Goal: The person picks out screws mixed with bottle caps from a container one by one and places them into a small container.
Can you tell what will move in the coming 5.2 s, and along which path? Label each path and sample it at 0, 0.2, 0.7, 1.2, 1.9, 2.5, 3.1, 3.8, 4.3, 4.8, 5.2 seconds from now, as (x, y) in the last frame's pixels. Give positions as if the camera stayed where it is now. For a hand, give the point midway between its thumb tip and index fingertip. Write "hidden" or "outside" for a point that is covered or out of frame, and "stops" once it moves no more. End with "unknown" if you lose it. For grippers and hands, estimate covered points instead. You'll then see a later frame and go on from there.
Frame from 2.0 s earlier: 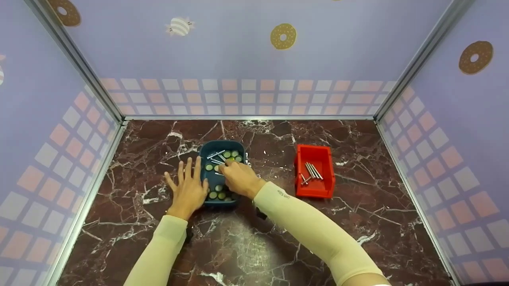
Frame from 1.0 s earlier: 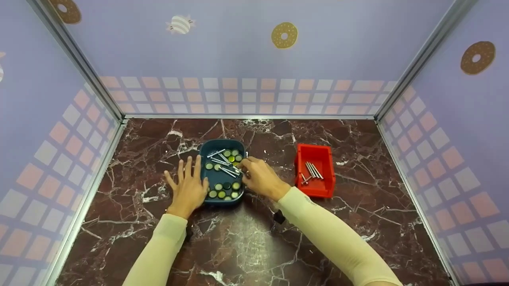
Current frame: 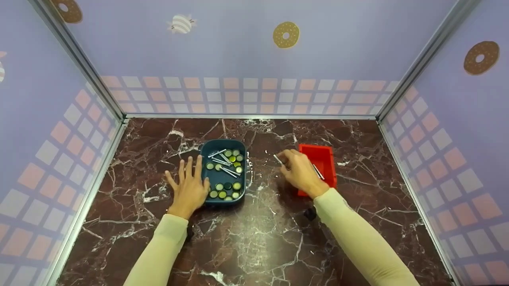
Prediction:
silver screw: (278, 160) (288, 158) (305, 156) (308, 160) (308, 164) (307, 168) stops
right hand: (278, 159) (287, 157) (304, 155) (307, 158) (307, 160) (307, 158) (299, 150) (266, 153) (236, 160) (223, 165) (220, 166)

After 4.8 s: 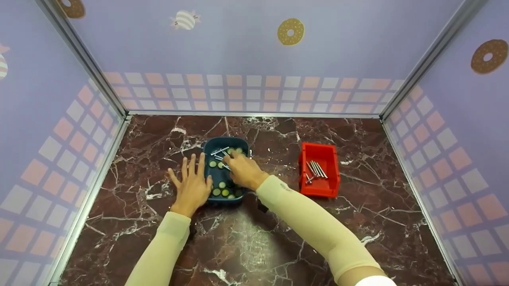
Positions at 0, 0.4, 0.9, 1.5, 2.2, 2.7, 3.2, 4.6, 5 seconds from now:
silver screw: hidden hidden hidden hidden (224, 167) (224, 169) (226, 171) (264, 161) (280, 157)
right hand: (225, 163) (223, 164) (224, 168) (221, 171) (220, 171) (220, 168) (224, 166) (260, 157) (276, 154)

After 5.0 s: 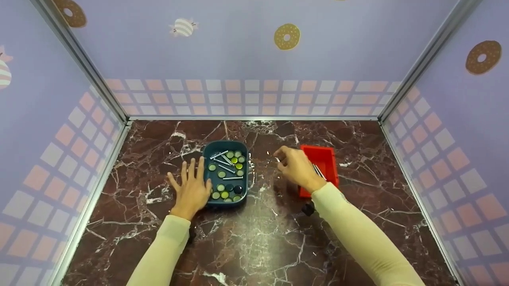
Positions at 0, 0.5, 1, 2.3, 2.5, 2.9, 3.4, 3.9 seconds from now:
silver screw: (278, 160) (300, 160) (310, 159) (311, 165) (311, 166) hidden hidden hidden
right hand: (274, 157) (296, 155) (307, 156) (307, 161) (306, 160) (305, 156) (297, 151) (280, 153)

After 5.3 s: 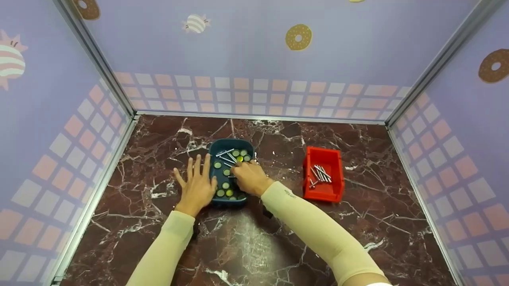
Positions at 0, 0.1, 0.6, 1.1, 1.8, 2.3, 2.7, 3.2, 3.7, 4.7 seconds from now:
silver screw: (234, 177) (234, 177) (234, 177) (231, 177) (230, 175) (234, 174) (238, 171) (248, 171) (258, 171) (282, 168)
right hand: (233, 173) (234, 174) (232, 174) (229, 175) (230, 172) (232, 170) (237, 168) (248, 169) (256, 168) (277, 164)

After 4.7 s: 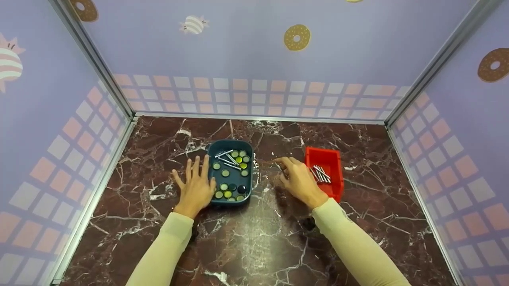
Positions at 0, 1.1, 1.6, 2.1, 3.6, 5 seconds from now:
silver screw: (281, 168) (308, 162) (313, 166) (315, 170) hidden hidden
right hand: (276, 164) (306, 159) (311, 162) (313, 165) (312, 158) (255, 159)

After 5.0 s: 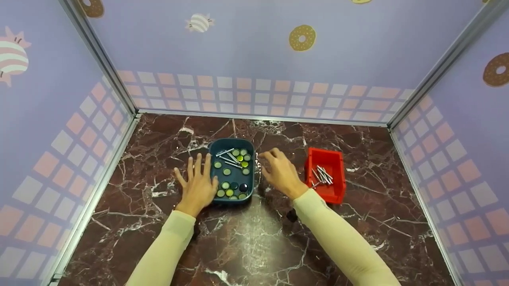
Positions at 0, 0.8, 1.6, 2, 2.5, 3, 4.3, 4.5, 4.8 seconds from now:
silver screw: (225, 152) (225, 152) (225, 159) (224, 162) (225, 164) (233, 170) (242, 170) (246, 171) (249, 171)
right hand: (258, 159) (229, 158) (228, 161) (229, 163) (231, 168) (236, 168) (246, 168) (248, 170) (252, 171)

